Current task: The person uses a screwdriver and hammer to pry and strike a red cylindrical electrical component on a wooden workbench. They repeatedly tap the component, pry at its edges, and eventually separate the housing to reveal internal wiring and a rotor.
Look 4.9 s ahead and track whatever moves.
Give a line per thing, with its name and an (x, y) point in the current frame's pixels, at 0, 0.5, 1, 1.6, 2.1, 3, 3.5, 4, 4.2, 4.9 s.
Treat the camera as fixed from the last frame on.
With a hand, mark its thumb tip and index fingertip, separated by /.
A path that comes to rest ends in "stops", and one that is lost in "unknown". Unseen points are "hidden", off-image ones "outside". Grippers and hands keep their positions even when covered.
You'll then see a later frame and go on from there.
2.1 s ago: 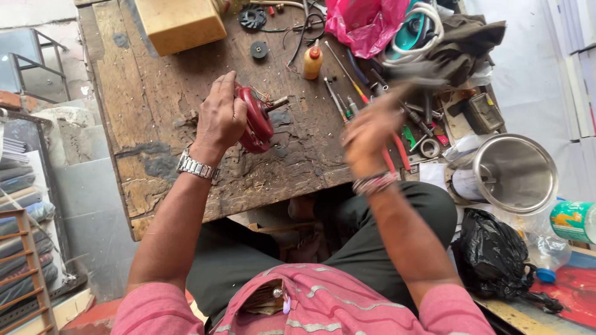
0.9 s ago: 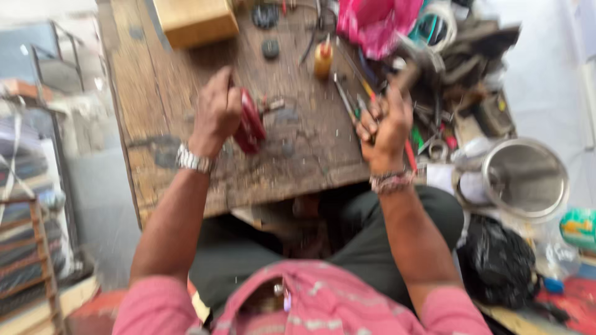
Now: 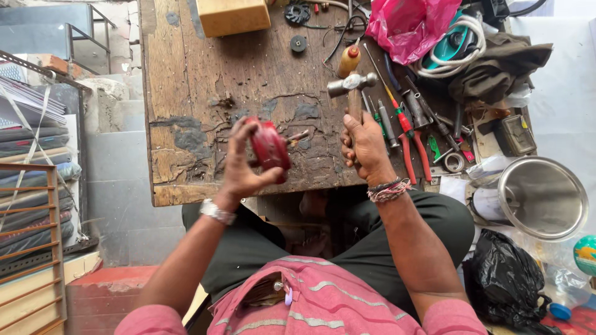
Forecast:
red round fan motor: (269, 151) (286, 148) (292, 156) (286, 146) (282, 138) (272, 141) (267, 144) stops
wooden-handled ball-peen hammer: (355, 106) (376, 153) (361, 159) (365, 154) (426, 127) (405, 121) (334, 144) (350, 134) (430, 121) (386, 117)
left hand: (282, 172)/(258, 123) (281, 189)/(280, 120) (293, 191)/(282, 122) (293, 183)/(280, 117) (286, 172)/(270, 102) (274, 171)/(260, 104) (270, 174)/(260, 108) (270, 171)/(259, 105) (268, 172)/(257, 108) (273, 169)/(257, 108)
right hand: (347, 116)/(345, 115) (372, 161)/(365, 155) (362, 164)/(351, 176) (357, 162)/(352, 172) (385, 133)/(380, 129) (385, 132)/(377, 129) (333, 150)/(335, 158) (345, 145)/(342, 154) (374, 130)/(368, 129) (375, 127)/(368, 136)

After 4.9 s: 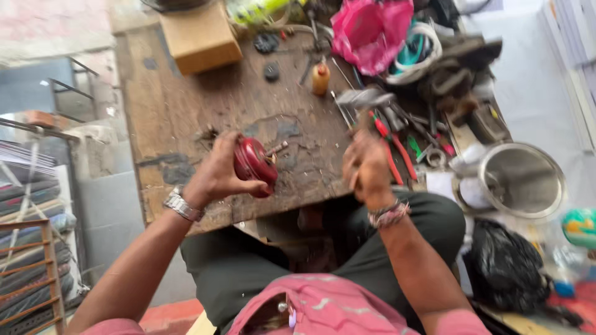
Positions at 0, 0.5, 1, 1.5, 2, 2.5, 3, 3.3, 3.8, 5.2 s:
red round fan motor: (255, 165) (259, 162) (266, 150) (264, 147) (266, 139) (287, 131) (291, 123) (280, 108) (284, 112) (294, 123)
wooden-handled ball-peen hammer: (366, 123) (337, 150) (345, 148) (350, 152) stops
long screwdriver with red, yellow and green handle: (367, 105) (367, 105) (367, 105) (367, 105) (367, 105) (367, 105) (367, 105) (368, 103) (371, 77) (332, 122)
left hand: (264, 191)/(241, 134) (265, 178)/(239, 125) (279, 151)/(253, 110) (280, 136)/(280, 108) (281, 107)/(281, 99) (293, 154)/(284, 89) (299, 128)/(280, 89) (281, 86)/(264, 68) (298, 125)/(270, 75) (311, 149)/(285, 96)
right hand: (358, 134)/(353, 144) (332, 162)/(343, 145) (349, 160)/(355, 140) (289, 163)/(289, 148) (289, 149)/(295, 150) (317, 119)/(313, 138) (375, 108)/(377, 105) (380, 112)/(383, 103) (407, 80)/(424, 71) (366, 119)/(416, 99)

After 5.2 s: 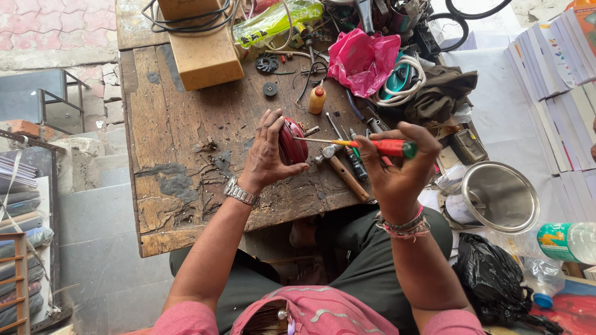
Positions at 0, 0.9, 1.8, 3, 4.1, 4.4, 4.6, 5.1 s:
red round fan motor: (291, 143) (296, 144) (288, 142) (286, 168) (285, 142) stops
long screwdriver with red, yellow and green handle: (346, 142) (323, 115) (318, 118) (343, 213) (330, 207) (322, 208) (314, 203) (343, 193)
left hand: (305, 169)/(283, 118) (313, 165)/(297, 113) (311, 129)/(307, 132) (300, 187)/(273, 171) (288, 124)/(277, 110) (287, 122)/(270, 110) (285, 121)/(269, 111) (290, 122)/(276, 110)
right hand: (360, 141)/(405, 126) (320, 85)/(344, 64) (340, 16)/(341, 4) (362, 233)/(368, 210) (331, 213)/(332, 213) (326, 214)/(322, 211) (319, 209)/(309, 207) (344, 200)/(344, 194)

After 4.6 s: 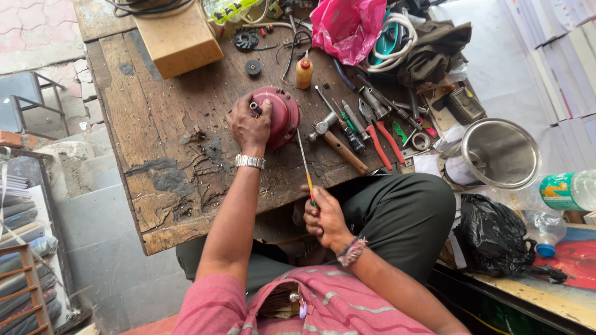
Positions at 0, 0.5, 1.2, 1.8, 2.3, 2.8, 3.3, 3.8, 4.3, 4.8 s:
red round fan motor: (273, 117) (273, 121) (278, 123) (285, 127) (271, 115) (267, 119) (266, 123) (265, 122) (271, 120) (273, 114)
long screwdriver with red, yellow and green handle: (309, 182) (338, 168) (323, 185) (324, 190) (325, 196) (330, 164) (320, 170) (325, 170) (313, 183) (319, 172)
left hand: (269, 100)/(251, 92) (275, 101)/(259, 90) (281, 103)/(266, 91) (283, 104)/(272, 93) (276, 96)/(277, 87) (274, 99)/(277, 90) (270, 105)/(275, 92) (274, 109)/(259, 79) (277, 100)/(268, 88) (283, 97)/(276, 85)
right hand: (315, 188)/(305, 186) (340, 175)/(338, 170) (326, 180)/(324, 168) (322, 193)/(322, 181) (333, 211)/(330, 200) (332, 172)/(331, 160) (323, 171)/(314, 173) (320, 174)/(319, 164) (313, 186)/(303, 188) (318, 182)/(316, 170)

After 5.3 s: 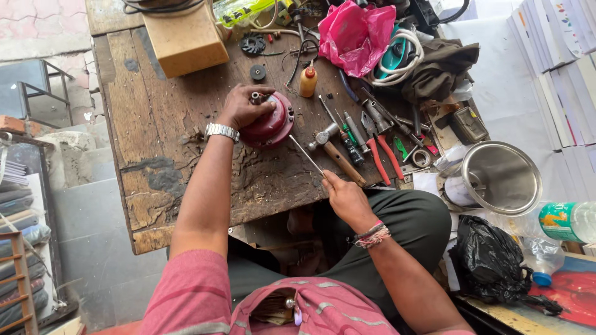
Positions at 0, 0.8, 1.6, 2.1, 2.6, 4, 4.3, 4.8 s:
red round fan motor: (266, 120) (266, 126) (267, 127) (268, 128) (268, 127) (275, 131) stops
long screwdriver with red, yellow and green handle: (325, 176) (318, 180) (334, 178) (326, 182) (317, 186) (336, 198) (347, 116) (354, 124)
left hand: (276, 105)/(274, 88) (275, 115)/(276, 97) (278, 127)/(279, 97) (271, 109)/(259, 92) (272, 110)/(264, 93) (284, 116)/(282, 99) (286, 120)/(278, 97) (282, 179)/(253, 151)
right hand: (326, 182)/(325, 173) (318, 183)/(312, 180) (334, 187)/(327, 182) (326, 184)/(326, 176) (314, 183)/(302, 185) (339, 208)/(338, 194) (354, 125)/(348, 114) (341, 134)/(341, 121)

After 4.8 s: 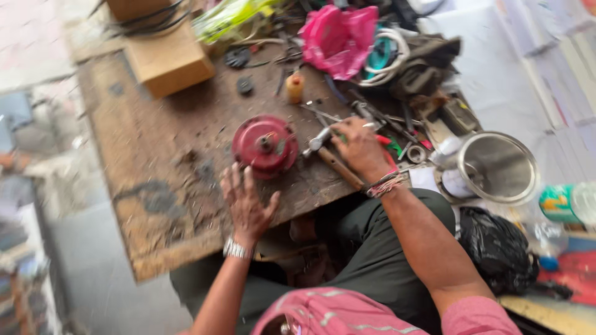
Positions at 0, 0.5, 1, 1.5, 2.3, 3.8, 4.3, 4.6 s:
left hand: (278, 190)/(247, 165) (281, 193)/(252, 167) (273, 185)/(239, 163) (269, 140)/(262, 129) (274, 142)/(258, 126) (236, 159)/(246, 170) (308, 159)/(303, 148) (318, 141)/(313, 132)
right hand: (333, 139)/(332, 127) (323, 125)/(321, 116) (311, 145)/(306, 134) (305, 136)/(300, 126) (308, 137)/(307, 126) (313, 132)/(313, 121) (382, 89)/(322, 89) (372, 97)/(305, 100)

